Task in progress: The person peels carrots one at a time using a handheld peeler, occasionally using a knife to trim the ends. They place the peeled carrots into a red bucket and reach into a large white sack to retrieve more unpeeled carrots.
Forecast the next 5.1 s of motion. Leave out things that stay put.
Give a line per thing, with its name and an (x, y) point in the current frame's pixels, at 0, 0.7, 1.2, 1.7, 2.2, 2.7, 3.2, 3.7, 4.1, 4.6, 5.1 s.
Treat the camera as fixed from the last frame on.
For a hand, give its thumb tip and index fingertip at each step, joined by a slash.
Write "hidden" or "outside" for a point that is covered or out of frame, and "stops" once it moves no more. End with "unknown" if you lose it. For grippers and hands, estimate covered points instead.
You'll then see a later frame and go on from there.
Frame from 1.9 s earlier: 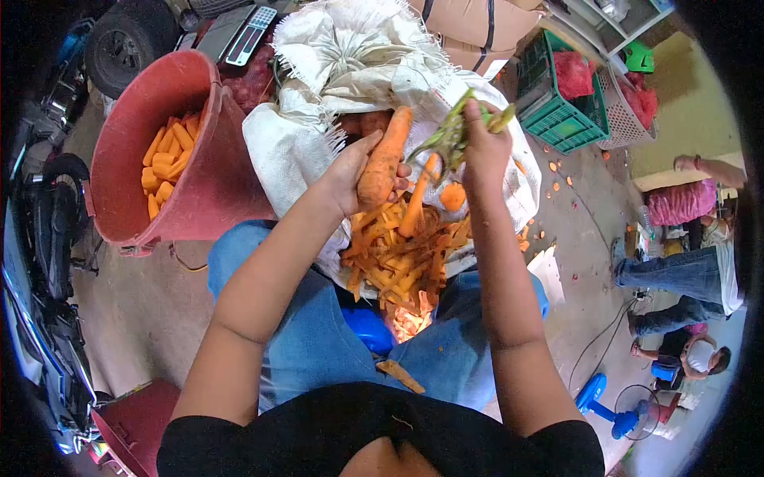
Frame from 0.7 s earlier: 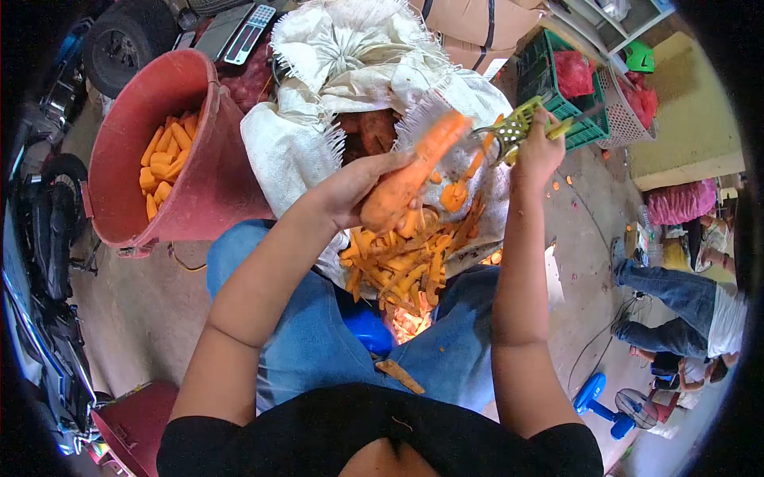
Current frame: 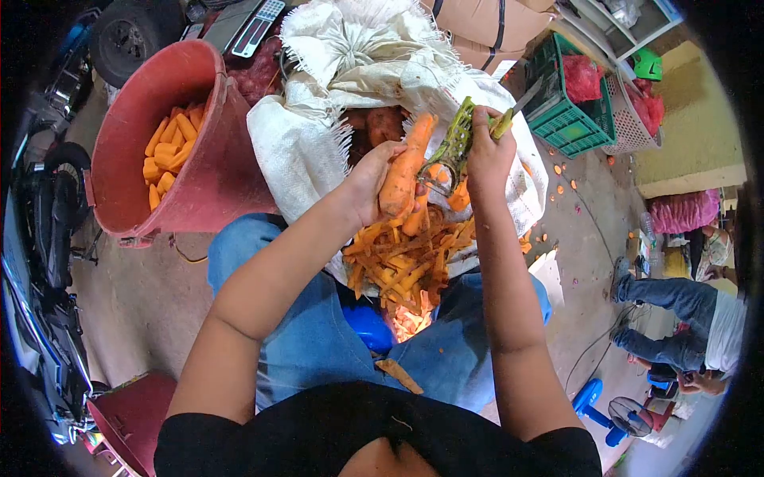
slender carrot: (406, 167) (389, 155) (393, 152) (408, 191) (421, 191) (391, 152) (402, 161) (404, 188) (413, 182) (395, 180) (421, 188)
green handheld peeler: (451, 147) (484, 138) (461, 145) (422, 163) (526, 137) (441, 147) (440, 138) (434, 140) (507, 122) (409, 145) (505, 122)
small green-handled knife: (513, 110) (540, 119) (521, 118) (488, 119) (582, 138) (509, 114) (507, 108) (489, 114) (560, 122) (472, 106) (558, 121)
left hand: (405, 144)/(422, 157) (392, 129)/(408, 145) (389, 124)/(413, 143) (408, 142)/(433, 153) (422, 164)/(439, 194) (389, 128)/(404, 141) (403, 133)/(426, 147) (411, 145)/(427, 168) (412, 147)/(427, 181) (404, 141)/(417, 158) (420, 158)/(436, 186)
right hand: (479, 108)/(474, 114) (508, 107)/(497, 109) (489, 107)/(481, 113) (451, 119)/(448, 123) (557, 122)/(548, 122) (466, 112)/(459, 114) (462, 104)/(453, 108) (453, 108)/(454, 112) (530, 106)/(520, 114) (426, 110)/(427, 119) (530, 105)/(526, 112)

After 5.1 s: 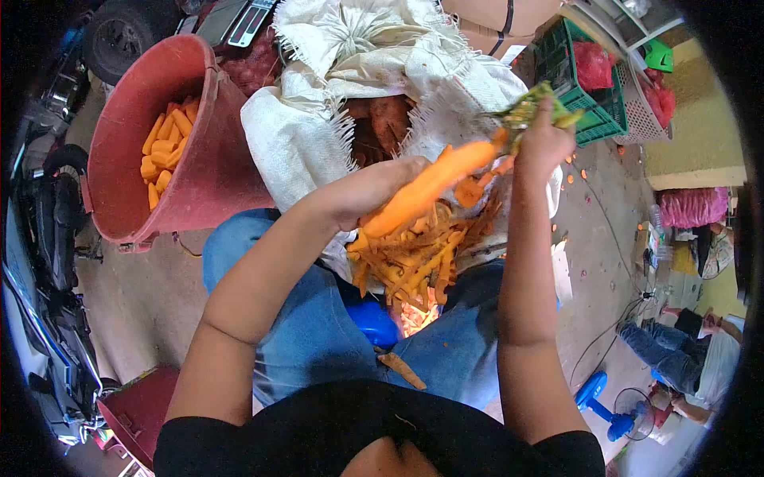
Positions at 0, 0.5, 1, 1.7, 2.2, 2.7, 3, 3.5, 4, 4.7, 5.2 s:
slender carrot: (427, 188) (409, 145) (397, 119) (408, 135) (400, 130) (392, 129) (394, 128) (435, 200) (211, 92) hidden hidden
green handheld peeler: (518, 114) (498, 122) (441, 167) (417, 207) (435, 176) (423, 181) (426, 183) (413, 148) (416, 180) (447, 177) (462, 175)
small green-handled knife: (575, 116) (554, 96) (448, 126) (460, 111) (467, 102) (436, 130) (423, 134) (435, 132) (422, 131) (459, 118) (474, 119)
left hand: (427, 156)/(444, 185) (420, 148)/(416, 152) (398, 146)/(390, 126) (431, 172)/(423, 148) (379, 134)/(375, 114) (387, 155)/(382, 131) (391, 153)/(385, 129) (429, 222)/(439, 184) (242, 99)/(223, 73) (375, 153)/(380, 137) (303, 173)/(306, 153)
right hand: (546, 97)/(541, 104) (522, 87)/(512, 96) (431, 139)/(440, 143) (401, 159)/(402, 154) (434, 126)/(420, 126) (423, 140)/(429, 142) (421, 148)/(434, 151) (422, 145)/(421, 150) (413, 147)/(420, 150) (448, 141)/(452, 147) (462, 140)/(465, 146)

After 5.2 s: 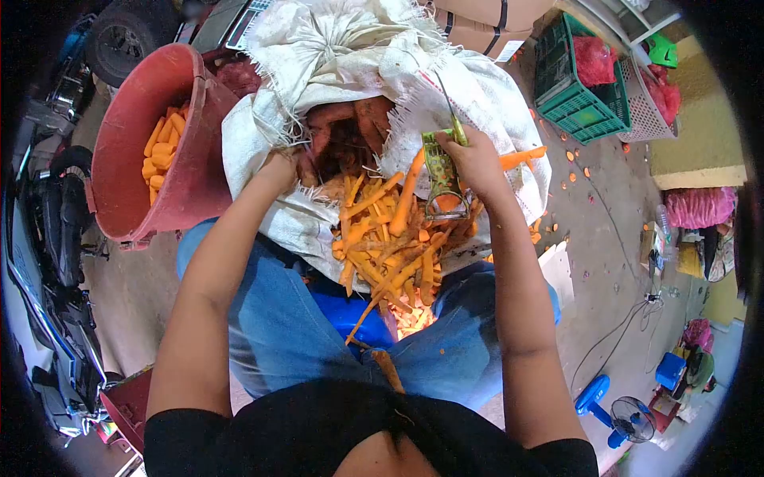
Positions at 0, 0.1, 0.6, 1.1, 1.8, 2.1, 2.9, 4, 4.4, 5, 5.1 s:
large thick carrot: (321, 129) (321, 129) (321, 129) (325, 147) (335, 190) (312, 213) (380, 228) (381, 248) (368, 236) (372, 229) (364, 242)
green handheld peeler: (442, 173) (442, 174) (446, 179) (444, 180) (437, 177) (411, 199) (394, 216) (501, 142) (381, 228) (408, 194) (372, 230)
small green-handled knife: (454, 116) (453, 117) (456, 124) (457, 134) (449, 130) (417, 149) (456, 145) (556, 136) (442, 164) (481, 140) (417, 181)
left hand: (292, 174)/(296, 154) (290, 173)/(292, 153) (286, 186)/(289, 170) (343, 126)/(346, 105) (311, 178)/(310, 159) (278, 154)/(330, 151) (370, 193)/(401, 200) (366, 217)/(398, 232) (362, 193)/(391, 197) (365, 199)/(394, 204) (363, 197)/(390, 205)
right hand: (440, 138)/(446, 143) (440, 138)/(445, 143) (445, 144)/(450, 149) (445, 150)/(449, 150) (436, 142)/(445, 145) (408, 163)/(416, 164) (421, 161)/(415, 179) (532, 126)/(527, 133) (404, 176)/(406, 180) (433, 154)/(430, 162) (393, 176)/(399, 177)

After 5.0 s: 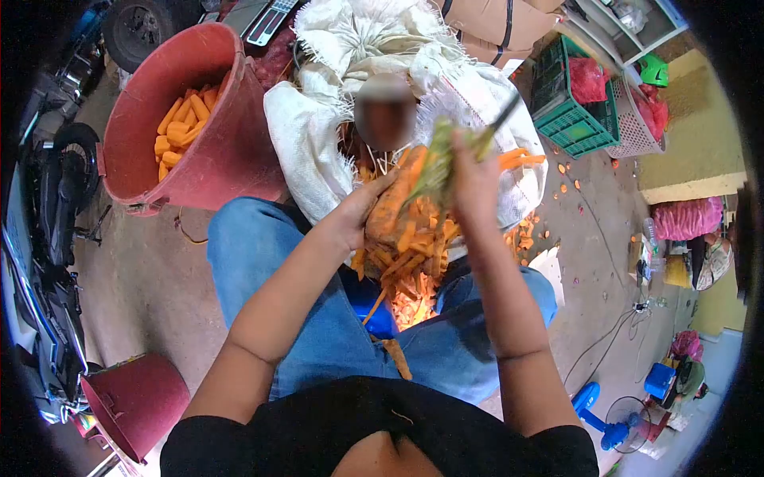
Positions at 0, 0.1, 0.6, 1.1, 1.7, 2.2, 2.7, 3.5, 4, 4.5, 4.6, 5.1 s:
large thick carrot: (394, 203) (386, 216) (401, 204) (413, 227) (415, 236) (392, 214) (405, 205) (419, 246) (390, 194) (393, 210) (395, 210) (399, 202)
green handheld peeler: (433, 167) (403, 194) (460, 155) (509, 143) (503, 138) (414, 183) (486, 143) (501, 138) (427, 172) (414, 180) (415, 179) (491, 140)
small green-handled knife: (495, 125) (445, 154) (523, 127) (555, 138) (546, 133) (456, 148) (539, 127) (549, 132) (495, 121) (460, 140) (459, 138) (541, 124)
left hand: (393, 171)/(417, 180) (390, 171)/(413, 181) (398, 169)/(424, 179) (410, 196)/(427, 213) (407, 195)/(424, 213) (388, 171)/(413, 180) (397, 176)/(427, 196) (415, 209)/(430, 224) (388, 167)/(415, 175) (396, 171)/(415, 181) (397, 170)/(418, 186) (390, 175)/(418, 184)
right hand: (458, 133)/(452, 143) (427, 145)/(428, 152) (486, 128)/(476, 141) (531, 125)/(523, 133) (533, 123)/(525, 132) (436, 145)/(439, 149) (517, 118)/(506, 124) (528, 121)/(524, 128) (451, 128)/(441, 133) (434, 143)/(442, 148) (438, 139)/(443, 146) (519, 115)/(512, 123)

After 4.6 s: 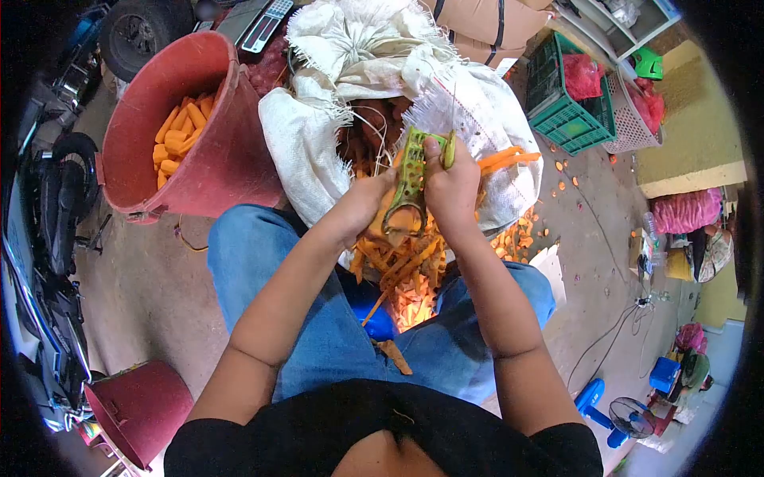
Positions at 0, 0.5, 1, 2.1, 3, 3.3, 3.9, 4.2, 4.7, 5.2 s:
large thick carrot: (390, 212) (393, 204) (381, 212) (401, 222) (399, 216) (399, 217) (387, 199) (375, 195) (389, 209) (373, 206)
green handheld peeler: (409, 180) (485, 139) (410, 180) (457, 145) (464, 137) (470, 135) (443, 138) (396, 173) (488, 128) (393, 171)
small green-handled knife: (451, 138) (534, 121) (465, 126) (508, 115) (516, 111) (522, 110) (496, 108) (450, 119) (537, 116) (439, 115)
left hand: (391, 172)/(412, 188) (384, 177)/(412, 186) (384, 178)/(410, 186) (400, 190)/(426, 209) (397, 186)/(424, 202) (396, 186)/(424, 207) (382, 173)/(410, 188) (375, 163)/(401, 172) (392, 187)/(418, 202) (376, 165)/(402, 175)
right hand: (431, 139)/(436, 147) (512, 112)/(505, 121) (427, 140)/(426, 143) (481, 118)/(476, 130) (487, 112)/(483, 121) (493, 112)/(490, 122) (466, 109)/(460, 125) (415, 131)/(415, 135) (509, 109)/(502, 120) (412, 127)/(413, 134)

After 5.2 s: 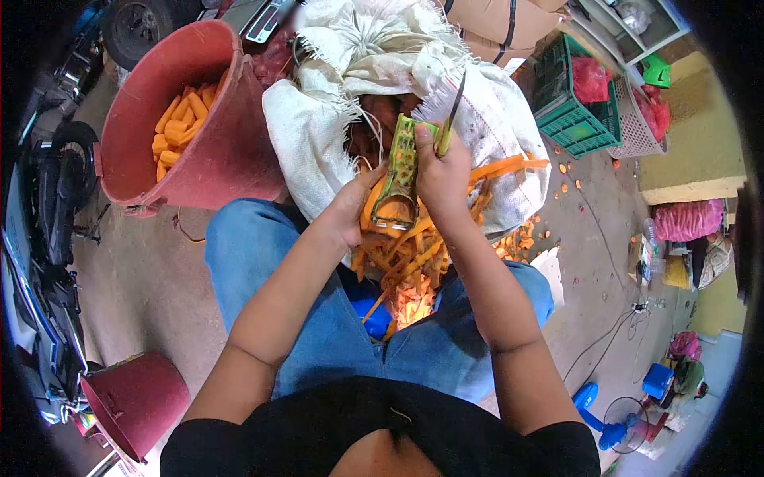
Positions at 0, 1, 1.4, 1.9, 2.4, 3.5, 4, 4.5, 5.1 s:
large thick carrot: (378, 205) (380, 187) (381, 202) (416, 247) (385, 168) (380, 166) (400, 199) (366, 189) (396, 167)
green handheld peeler: (401, 171) (408, 162) (398, 171) (475, 130) (444, 158) (423, 200) (431, 210) (403, 249) (428, 221)
small green-handled knife: (451, 116) (470, 107) (444, 112) (516, 119) (464, 116) (404, 156) (420, 160) (439, 148) (467, 131)
left hand: (383, 164)/(409, 175) (376, 158)/(405, 169) (381, 164)/(405, 174) (422, 220)/(434, 236) (398, 189)/(379, 177) (390, 186)/(369, 175) (415, 219)/(412, 179) (383, 176)/(361, 132) (378, 156)/(358, 132)
right hand: (423, 126)/(423, 134) (427, 118)/(421, 124) (413, 127)/(415, 133) (497, 110)/(496, 121) (447, 123)/(449, 123) (417, 167)/(426, 165) (420, 174)/(422, 175) (350, 201)/(348, 172) (437, 163)/(424, 165)

